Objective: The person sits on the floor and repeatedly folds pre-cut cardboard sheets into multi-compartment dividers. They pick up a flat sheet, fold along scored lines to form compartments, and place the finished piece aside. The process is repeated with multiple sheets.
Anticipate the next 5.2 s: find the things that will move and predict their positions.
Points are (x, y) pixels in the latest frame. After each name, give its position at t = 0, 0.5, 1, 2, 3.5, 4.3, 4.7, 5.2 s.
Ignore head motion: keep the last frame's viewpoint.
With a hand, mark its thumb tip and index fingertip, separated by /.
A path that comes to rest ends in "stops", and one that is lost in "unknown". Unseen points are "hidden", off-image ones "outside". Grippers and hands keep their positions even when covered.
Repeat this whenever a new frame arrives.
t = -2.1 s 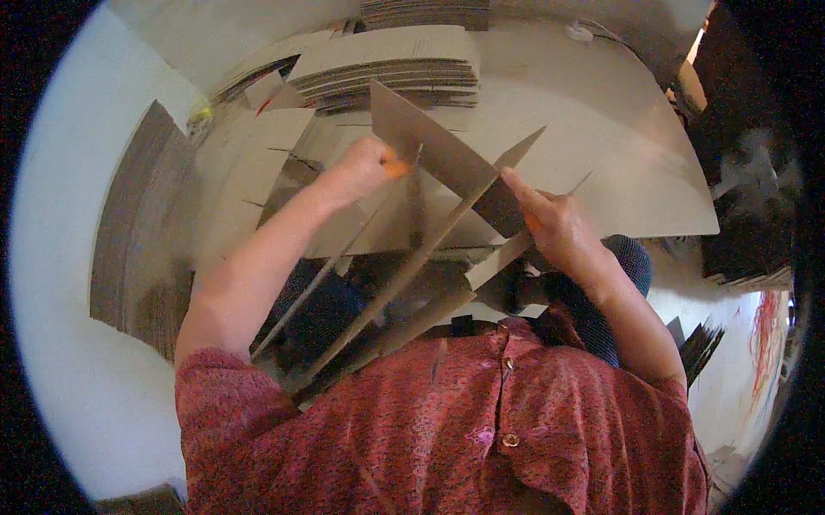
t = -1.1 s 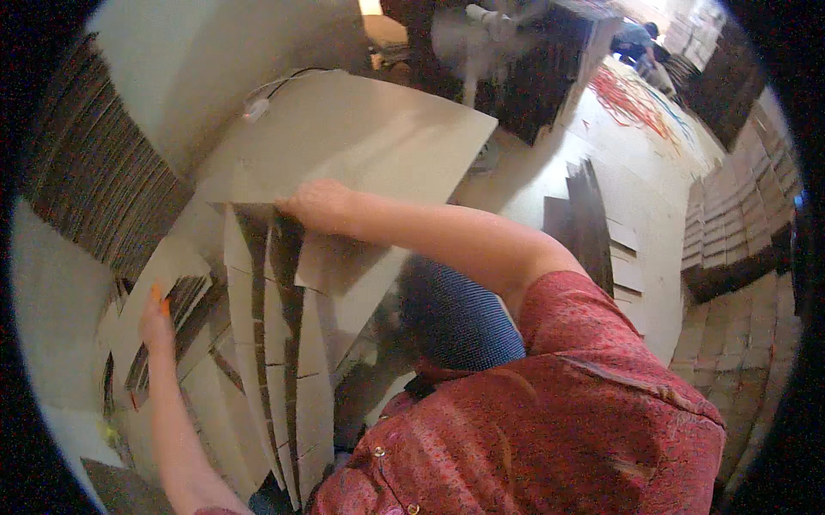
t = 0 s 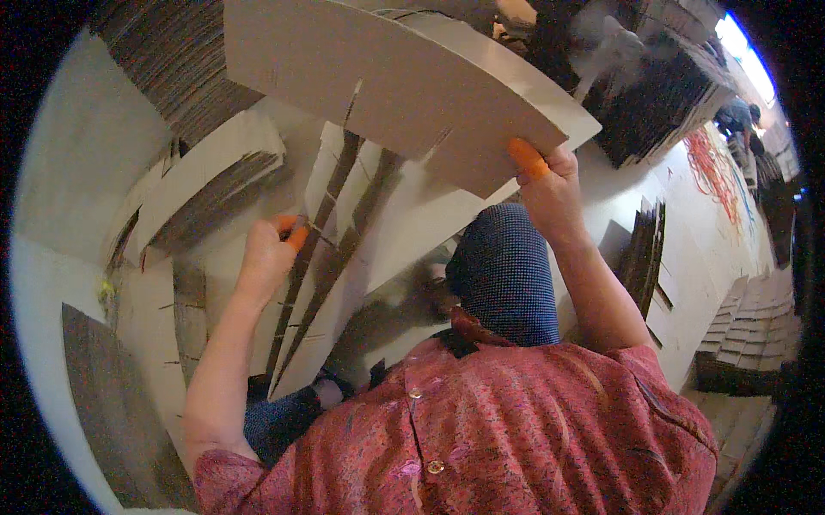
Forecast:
cardboard divider grid: (338, 238) (332, 252) (356, 220) (380, 223) (342, 198) (312, 259) (355, 201) (350, 199)
slotted cardboard strip: (393, 97) (373, 140) (376, 175) (380, 181) (343, 157) (362, 147) (373, 141) (373, 141)
slotted cardboard strip: hidden hidden hidden (198, 171) (227, 154) (324, 170) (340, 210) (344, 208)
left hand: (301, 229)/(303, 225) (268, 244)/(266, 238) (269, 248)/(261, 239) (341, 219)/(328, 215) (257, 151)/(258, 138) (225, 162)/(201, 148) (244, 201)/(242, 193) (231, 178)/(218, 157)
right hand: (509, 148)/(500, 139) (491, 170)/(484, 160) (478, 193)/(472, 190) (475, 217)/(453, 180) (415, 153)/(398, 142) (443, 174)/(435, 152) (437, 235)/(430, 227) (452, 215)/(428, 188)

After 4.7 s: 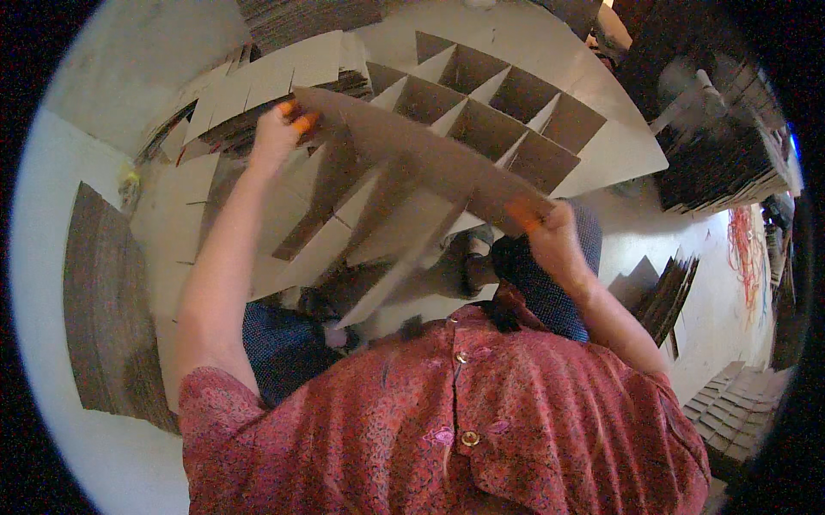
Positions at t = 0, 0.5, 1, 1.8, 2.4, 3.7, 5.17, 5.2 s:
cardboard divider grid: (445, 148) (439, 146) (488, 84) (446, 145) (437, 140) (483, 167) (652, 319) (653, 315)
slotted cardboard strip: (419, 154) (426, 153) (431, 149) (438, 142) (438, 142) hidden hidden hidden
slotted cardboard strip: (264, 80) (266, 81) (411, 119) (387, 186) (370, 192) hidden hidden hidden
left hand: (315, 116)/(314, 108) (305, 91)/(296, 67) (406, 183)/(427, 153) (296, 151)/(284, 140) (306, 181)/(308, 172) (425, 207)/(441, 175) (301, 78)/(300, 66) (300, 76)/(300, 67)
right hand: (513, 210)/(508, 201) (531, 197)/(518, 162) (504, 130)/(488, 131) (490, 249)/(484, 230) (495, 248)/(455, 207) (441, 219)/(453, 194) (642, 342)/(658, 327) (643, 328)/(657, 312)

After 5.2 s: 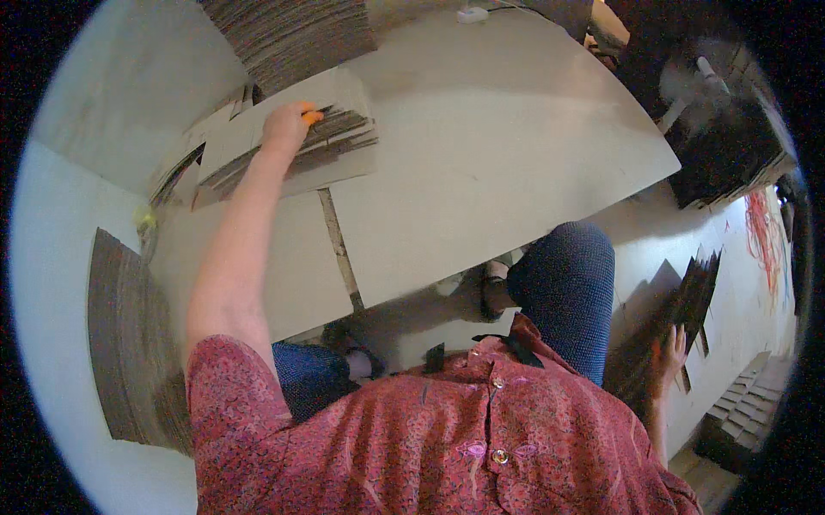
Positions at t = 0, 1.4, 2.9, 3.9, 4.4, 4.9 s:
slotted cardboard strip: (277, 126) (329, 223) (374, 233) (373, 208) (427, 195) (493, 117)
long slotted cardboard strip: hidden (350, 349) (392, 370) (398, 353) (421, 341) (456, 269)
long slotted cardboard strip: hidden (197, 317) (354, 325) (359, 329) (385, 304) (436, 226)
long slotted cardboard strip: hidden hidden (193, 293) (307, 320) (326, 288) (403, 219)
left hand: (315, 115)/(314, 105) (366, 273)/(354, 270) (316, 237)/(297, 219) (334, 229)/(321, 229) (358, 180)/(350, 184) (314, 106)/(308, 99)
right hand: (662, 341)/(675, 325) (437, 248)/(439, 248) (445, 246)/(430, 229) (475, 243)/(452, 223) (509, 216)/(486, 196) (535, 122)/(529, 117)

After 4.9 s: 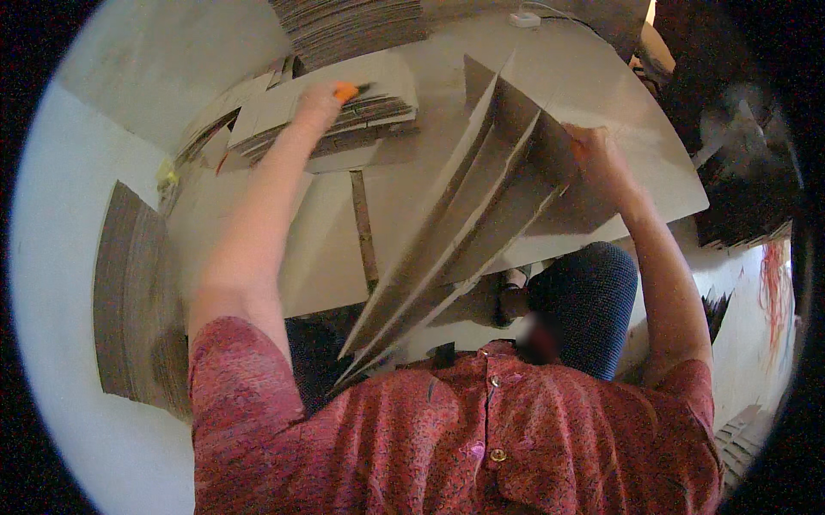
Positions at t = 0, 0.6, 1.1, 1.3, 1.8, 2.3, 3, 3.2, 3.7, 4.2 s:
slotted cardboard strip: (528, 129) hidden hidden hidden hidden (564, 163) stops
long slotted cardboard strip: (470, 277) (461, 300) stops
long slotted cardboard strip: (458, 232) (443, 260) (443, 260) (443, 260) (443, 260) (443, 260) (455, 231) (450, 227) (443, 221) (443, 221)
long slotted cardboard strip: (425, 219) (411, 231) (373, 231) (371, 233) (372, 230) (380, 229) (398, 202) (398, 202) (396, 219) (388, 204)
slotted cardboard strip: (316, 97) (554, 109) (533, 149) (537, 140) (525, 147) (510, 180) (512, 181) (509, 188) (512, 185) (504, 158)
left hand: (351, 94)/(346, 86) (427, 204)/(417, 195) (359, 225)/(358, 217) (361, 224)/(357, 214) (361, 225)/(356, 217) (362, 220)/(356, 207) (464, 219)/(454, 211) (469, 213)/(455, 205) (426, 171)/(416, 166) (364, 103)/(351, 86)
right hand: (570, 140)/(564, 134) (641, 175)/(635, 159) (628, 229)/(625, 215) (631, 226)/(628, 209) (620, 216)/(614, 200) (598, 250)/(595, 234) (588, 260)/(585, 249) (587, 263)/(585, 251) (595, 260)/(593, 247) (594, 214)/(591, 210)

